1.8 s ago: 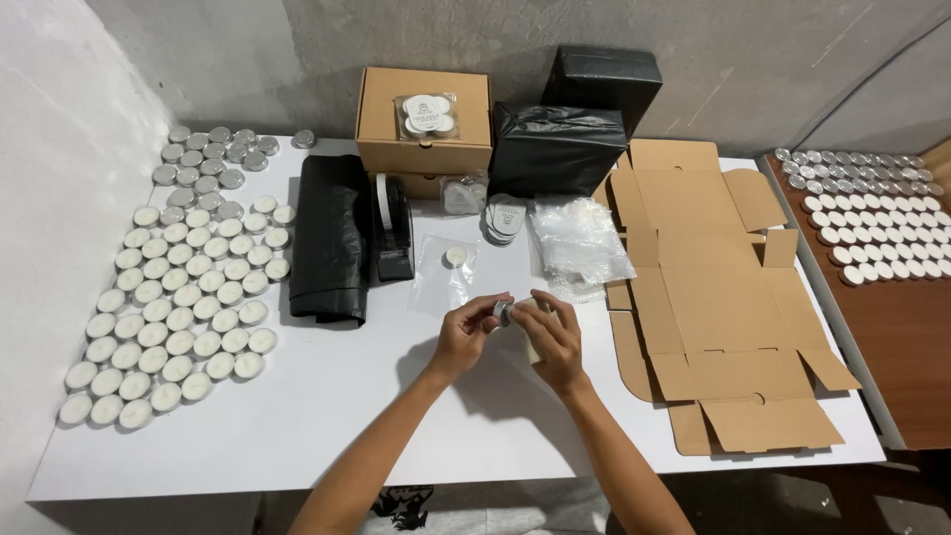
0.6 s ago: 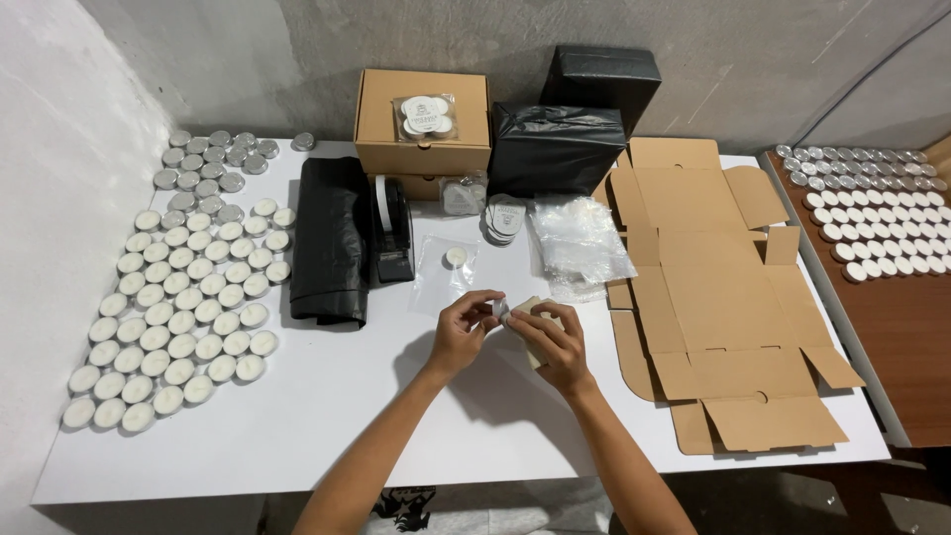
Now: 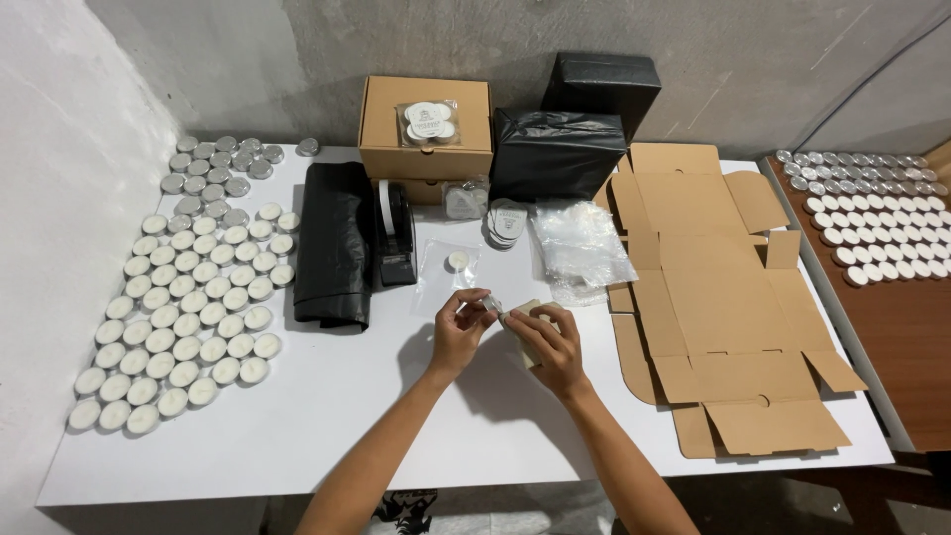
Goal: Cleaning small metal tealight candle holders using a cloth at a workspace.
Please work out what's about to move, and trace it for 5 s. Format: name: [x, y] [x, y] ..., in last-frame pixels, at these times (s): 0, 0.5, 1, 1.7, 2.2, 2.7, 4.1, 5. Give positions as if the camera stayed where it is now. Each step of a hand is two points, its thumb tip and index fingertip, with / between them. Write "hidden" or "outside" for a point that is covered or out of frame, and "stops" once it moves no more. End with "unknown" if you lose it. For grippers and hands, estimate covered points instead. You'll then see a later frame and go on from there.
beige cloth: [529, 333] [524, 334] [534, 319] [536, 330] [539, 327] [546, 322] [522, 338] [523, 332]
white tealight in metal cup: [492, 305] [490, 305] [491, 305] [505, 315] [504, 314] [509, 316] [496, 311] [496, 314]
left hand: [497, 313]/[488, 297] [498, 315]/[487, 301] [491, 311]/[494, 292] [501, 322]/[508, 304] [503, 322]/[506, 296] [506, 328]/[512, 305] [496, 316]/[502, 293] [498, 321]/[500, 298]
right hand: [520, 325]/[502, 317] [521, 324]/[501, 317] [514, 333]/[499, 325] [530, 312]/[516, 303] [525, 322]/[510, 314] [532, 314]/[517, 304] [514, 324]/[502, 314] [519, 316]/[512, 305]

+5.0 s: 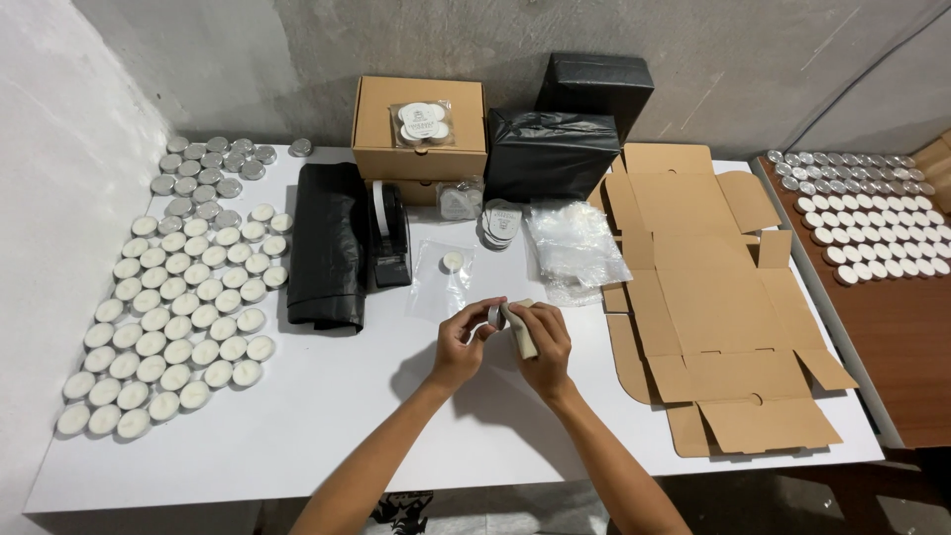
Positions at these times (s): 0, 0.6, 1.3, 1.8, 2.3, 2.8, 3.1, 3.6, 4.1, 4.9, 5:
beige cloth: [523, 333] [530, 329] [555, 309] [546, 316] [546, 318] [557, 319] [572, 308] [575, 349] [564, 363] [574, 347] [564, 360]
white tealight in metal cup: [496, 315] [488, 306] [501, 315] [492, 307] [504, 316] [472, 305] stops
left hand: [498, 322]/[500, 299] [485, 308]/[492, 290] [500, 321]/[507, 302] [488, 309]/[492, 290] [503, 321]/[508, 305] [468, 304]/[483, 295] stops
right hand: [519, 317]/[512, 306] [518, 318]/[507, 309] [518, 322]/[503, 315] [511, 331]/[498, 323] [524, 323]/[511, 314] [553, 328]/[531, 317] [566, 326]/[591, 287] [563, 342]/[586, 283] [548, 337]/[565, 328] [582, 332]/[582, 315] [586, 352]/[588, 327]

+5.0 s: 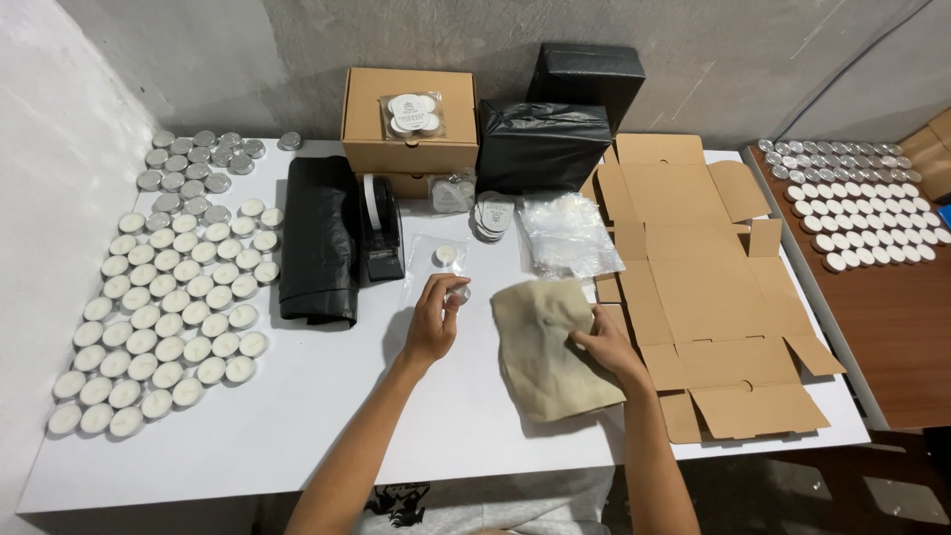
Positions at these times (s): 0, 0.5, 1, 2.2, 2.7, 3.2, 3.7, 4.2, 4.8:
beige cloth: [554, 351] [533, 359] [551, 356] stops
white tealight in metal cup: [458, 293] [459, 292] [459, 291] [468, 298] [480, 302] [476, 306] [477, 309] [479, 306] [465, 302]
small clear plastic bag: [434, 267] [434, 267] [434, 267] [434, 267] [452, 271] stops
left hand: [457, 292]/[469, 283] [462, 292]/[469, 281] [473, 303]/[455, 271] [472, 315]/[454, 264] [454, 310]/[453, 291] [448, 304]/[444, 301] [444, 304]/[446, 301] [440, 299]/[439, 297] [452, 292]/[449, 290]
right hand: [577, 343]/[579, 318] [518, 351]/[514, 318] [476, 340]/[489, 284] [472, 315]/[469, 286] [482, 317]/[483, 293] [475, 321]/[479, 297] [475, 322]/[480, 298] [476, 321]/[486, 296] [471, 311]/[472, 293]

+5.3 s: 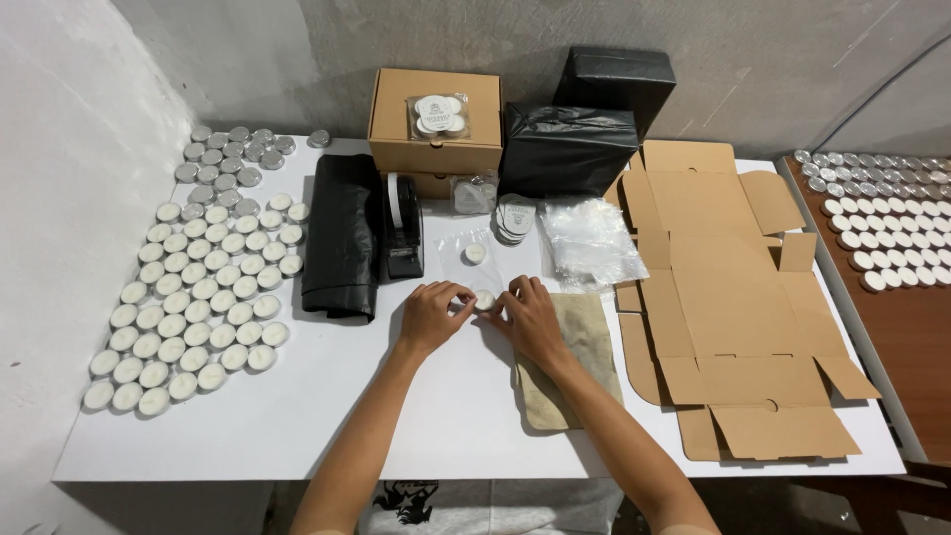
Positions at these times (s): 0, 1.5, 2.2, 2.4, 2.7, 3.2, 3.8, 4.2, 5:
white tealight in metal cup: [484, 300] [484, 292] [476, 286] [474, 284] [471, 285] [467, 289] [471, 284] [470, 283] [467, 273]
white tealight in metal cup: [474, 254] [488, 271] [485, 270] [483, 268] [480, 269] [485, 275] [491, 282] [491, 282] [489, 273]
small clear plastic bag: [468, 267] [475, 289] stops
left hand: [473, 300]/[471, 297] [471, 318]/[463, 280] [476, 319]/[461, 271] [476, 316]/[465, 269] [467, 301]/[460, 272] [472, 303]/[464, 276] [469, 296]/[459, 281] stops
right hand: [488, 314]/[501, 310] [503, 297]/[497, 276] [480, 297]/[503, 264] [487, 300]/[500, 254] [496, 314]/[488, 270] [485, 302]/[480, 267] [495, 309]/[488, 272] [498, 296]/[503, 275] [500, 302]/[490, 284]

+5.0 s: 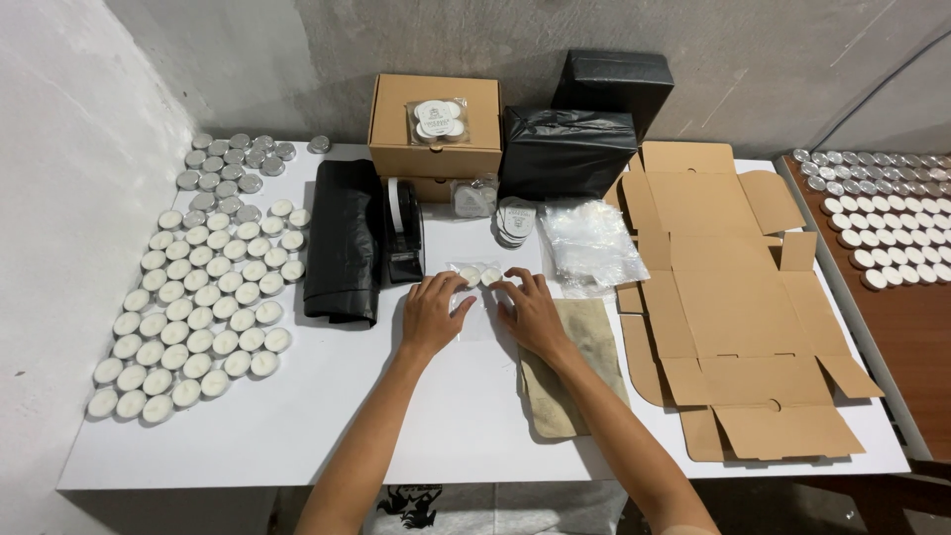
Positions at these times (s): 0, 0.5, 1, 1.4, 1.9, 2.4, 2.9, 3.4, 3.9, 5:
beige cloth: [571, 369] [571, 369] [571, 369] [571, 369] [571, 369] [571, 369] [571, 369] [564, 358] [542, 351] [531, 364]
white tealight in metal cup: [293, 270] [293, 270] [293, 270] [293, 270] [291, 266] [290, 260] [453, 310] [492, 306] [523, 317] [515, 319]
left hand: [472, 298]/[467, 285] [467, 301]/[469, 275] [470, 305]/[466, 276] [446, 288]/[440, 287] [295, 279]/[303, 264] [300, 260]/[287, 237] [465, 318]/[467, 296] [504, 316]/[509, 299] [532, 329]/[535, 302] [527, 333]/[520, 303]
right hand: [502, 305]/[492, 288] [494, 306]/[495, 271] [496, 305]/[491, 286] [491, 308]/[485, 280] [486, 307]/[495, 265] [498, 297]/[509, 263] [584, 340]/[592, 296] [574, 321]/[608, 282] [550, 311]/[585, 268] [531, 329]/[532, 313]

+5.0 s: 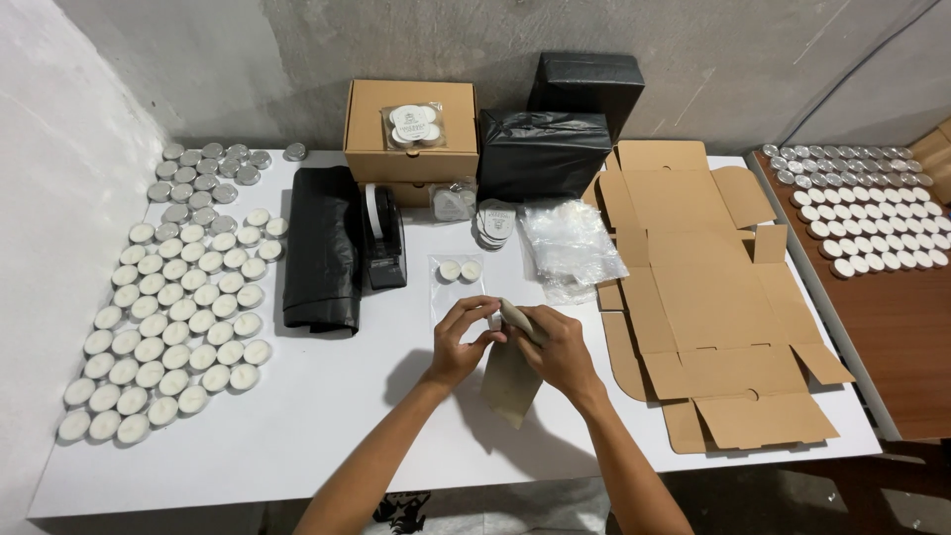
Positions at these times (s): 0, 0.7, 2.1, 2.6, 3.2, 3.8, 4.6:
beige cloth: [513, 364] [515, 351] [506, 330] [511, 344] [504, 344] [507, 329] [507, 330]
white tealight in metal cup: [495, 321] [486, 313] [477, 314] [488, 319] [486, 311] [488, 318] [486, 318]
left hand: [507, 334]/[500, 304] [499, 327]/[489, 292] [488, 323]/[475, 296] [501, 335]/[491, 304] stops
right hand: [512, 330]/[512, 314] [508, 314]/[500, 301] [488, 341]/[508, 284] [512, 324]/[515, 300] [508, 326]/[502, 315] [509, 318]/[501, 311] [518, 314]/[505, 310]

